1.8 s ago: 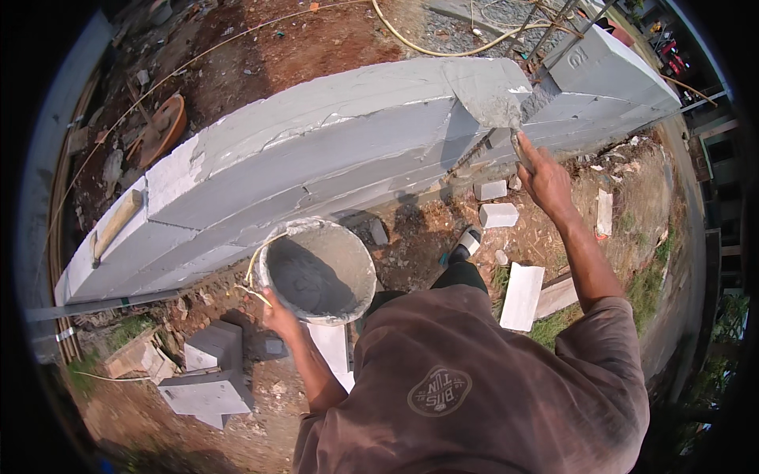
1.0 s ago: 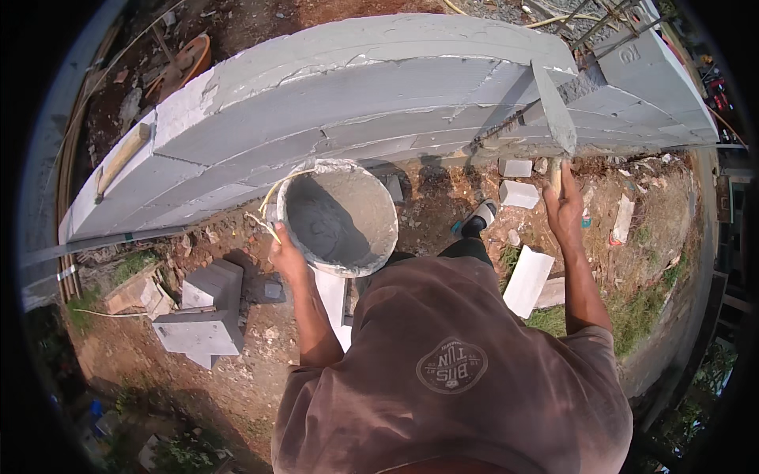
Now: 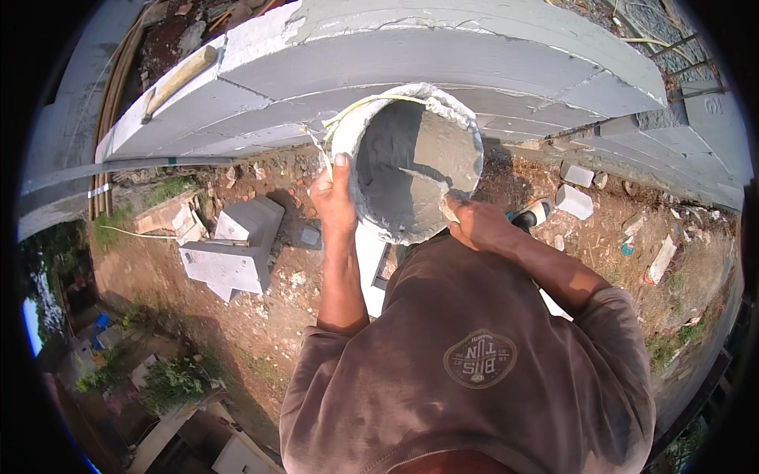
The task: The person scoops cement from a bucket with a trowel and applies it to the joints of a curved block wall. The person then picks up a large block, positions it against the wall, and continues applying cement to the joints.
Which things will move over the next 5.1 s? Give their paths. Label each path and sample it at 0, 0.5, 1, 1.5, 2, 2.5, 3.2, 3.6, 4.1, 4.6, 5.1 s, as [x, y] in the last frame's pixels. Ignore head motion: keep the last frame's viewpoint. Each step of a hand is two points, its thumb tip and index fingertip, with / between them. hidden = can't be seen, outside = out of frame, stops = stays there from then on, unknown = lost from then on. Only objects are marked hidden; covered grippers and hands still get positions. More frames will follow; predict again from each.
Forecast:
white cement bucket: [406, 164] [424, 147] [431, 161] [425, 175] [426, 178] [410, 171] [387, 166] [372, 175] [368, 171] [366, 189] [361, 200]
wooden-handled trowel: [427, 181] [464, 178] [657, 114] [658, 116] [647, 100] [623, 96] [466, 86] [430, 158] [393, 203] [548, 34] [420, 76]
left hand: [341, 161]/[351, 184] [347, 140]/[367, 155] [354, 151]/[367, 162] [362, 160]/[374, 173] [364, 168]/[374, 184] [348, 171]/[359, 180] [327, 171]/[347, 177] [333, 158]/[344, 185] [303, 178]/[321, 185] [306, 194]/[322, 194] [307, 210]/[321, 208]
right hand: [455, 227]/[453, 198] [518, 235]/[495, 215] [639, 178]/[656, 159] [658, 187]/[671, 159] [649, 174]/[663, 146] [614, 169]/[634, 140] [493, 163]/[500, 124] [463, 193]/[466, 168] [451, 228]/[433, 219] [573, 139]/[570, 99] [474, 150]/[465, 106]

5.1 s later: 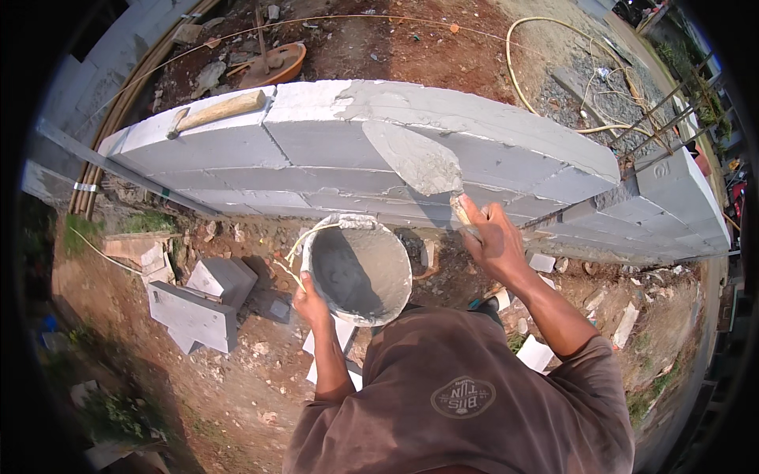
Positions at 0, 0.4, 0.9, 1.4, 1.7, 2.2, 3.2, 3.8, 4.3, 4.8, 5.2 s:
white cement bucket: [358, 270] [348, 272] [424, 267] [514, 319] [517, 316] [504, 314] stops
wooden-handled trowel: [427, 168] [484, 115] [460, 285] [520, 350] [520, 336] [508, 328] stops
large light-grey concrete block: [192, 316] [192, 316] [192, 316] [192, 316] [192, 316] [192, 316] [192, 316] [192, 316] [190, 315] [166, 304] [170, 309]
left hand: [304, 273]/[316, 274] [295, 276]/[309, 274] [372, 251]/[376, 260] [498, 305]/[486, 306] [500, 307]/[483, 308] [399, 375]/[393, 377] [315, 419]/[321, 423] [239, 384]/[249, 386] [212, 340]/[220, 331] [196, 320]/[206, 332] [200, 325]/[211, 328]
right hand: [467, 231]/[464, 195] [515, 186]/[514, 151] [475, 318]/[473, 300] [513, 361]/[512, 357] [516, 343]/[516, 343] [520, 339]/[519, 341] [392, 266]/[396, 268] [290, 290]/[297, 284] [225, 312]/[232, 306] [205, 327]/[206, 310] [208, 323]/[206, 306]

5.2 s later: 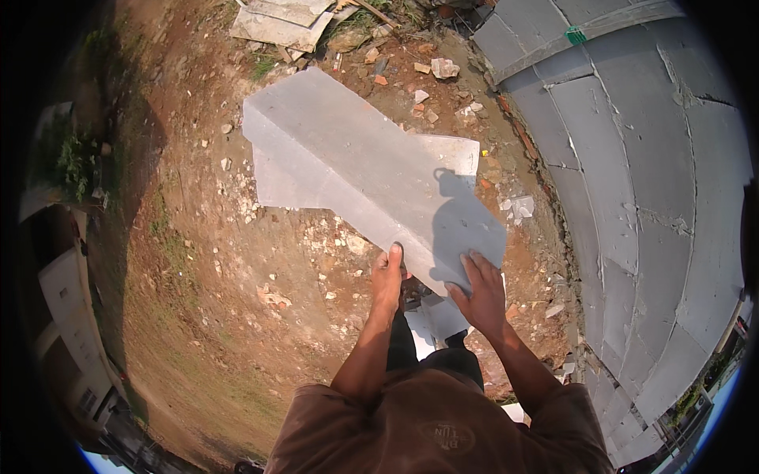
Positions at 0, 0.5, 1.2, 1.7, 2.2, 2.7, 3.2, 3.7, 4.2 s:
large light-grey concrete block: [374, 180] [369, 183] [374, 185] [437, 331] [579, 406] [601, 436] [644, 419] [668, 420] [674, 396]
left hand: [398, 245]/[405, 257] [389, 241]/[392, 246] [253, 99]/[259, 119] [256, 283]/[275, 278] [539, 411]/[533, 351] [620, 422]/[623, 381] [681, 402]/[682, 369] [707, 399]/[705, 375] unknown
right hand: [452, 288]/[469, 257] [498, 243]/[475, 245] [488, 255]/[467, 253] [523, 349]/[505, 347] [591, 450]/[594, 432] [592, 469]/[592, 457] [628, 452]/[628, 440] [651, 442]/[651, 431] [665, 430]/[665, 417]

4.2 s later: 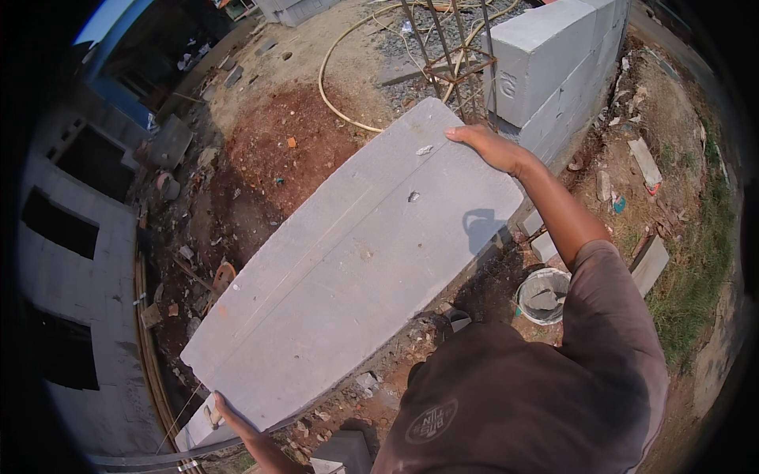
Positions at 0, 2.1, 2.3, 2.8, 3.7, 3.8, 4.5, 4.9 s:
large light-grey concrete block: [356, 263] [358, 227] [355, 230] [355, 229] [321, 261] [317, 270] [303, 277] [346, 239]
left hand: [213, 397]/[220, 377] [221, 377]/[225, 352] [218, 377]/[221, 356] [221, 376]/[224, 351] [228, 381]/[220, 356] [224, 379]/[220, 353] [226, 377]/[222, 354] [226, 379]/[228, 357]
right hand: [448, 131]/[443, 137] [485, 124]/[486, 126] [488, 133]/[486, 141] [483, 140]/[491, 142] [504, 100]/[496, 96] [503, 99]/[495, 92] [506, 98]/[501, 89] [501, 106]/[489, 111]

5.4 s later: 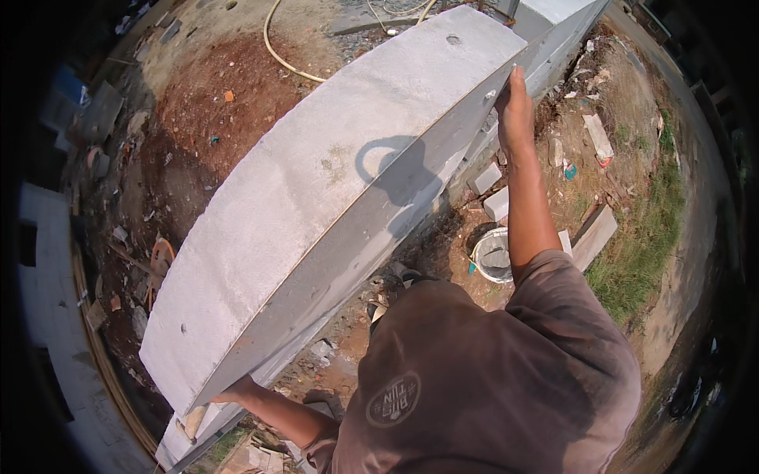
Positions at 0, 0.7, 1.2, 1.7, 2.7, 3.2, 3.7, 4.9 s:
large light-grey concrete block: [332, 204] [331, 162] [374, 131] [370, 130] [334, 165] [333, 185] [316, 197] [312, 195]
left hand: [192, 387]/[186, 359] [179, 367]/[182, 343] [169, 358]/[174, 331] [169, 368]/[172, 337] [183, 388]/[185, 355] [184, 385]/[185, 356] [185, 385]/[175, 359] [191, 384]/[183, 352]
right hand: [519, 71]/[493, 69] [468, 132]/[467, 123] [467, 136]/[471, 123] [467, 139]/[466, 129] [482, 105]/[478, 97] [492, 89]/[485, 86] [499, 81]/[500, 78] [508, 73]/[505, 67]

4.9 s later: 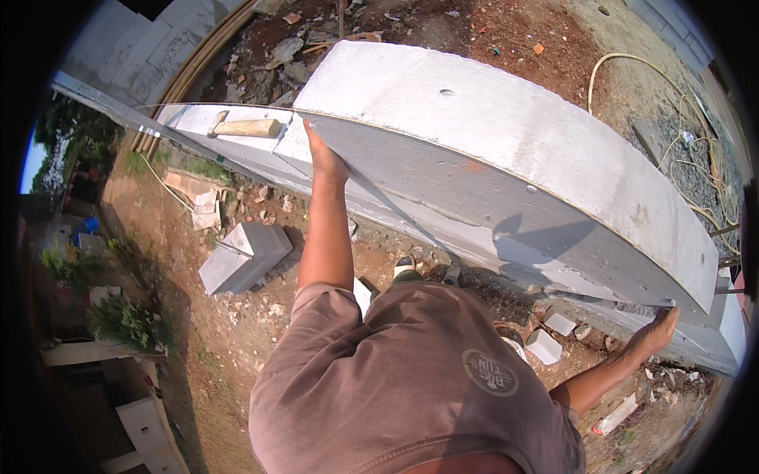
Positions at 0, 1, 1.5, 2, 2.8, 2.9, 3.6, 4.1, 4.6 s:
large light-grey concrete block: [516, 172] [513, 176] [580, 189] [594, 196] stops
left hand: [303, 112]/[328, 94] [296, 125]/[333, 96] [299, 103]/[328, 75] [309, 158]/[299, 141] [414, 265]/[406, 256] [441, 269]/[432, 258] [471, 302]/[459, 288] [423, 336]/[413, 323] [419, 350]/[407, 341]
right hand: [675, 309]/[676, 304] [666, 311]/[663, 308] [513, 370]/[504, 368] [539, 445]/[540, 441] [444, 424]/[439, 423] [441, 424]/[435, 421] [438, 429]/[431, 427] outside [537, 437]/[528, 437]

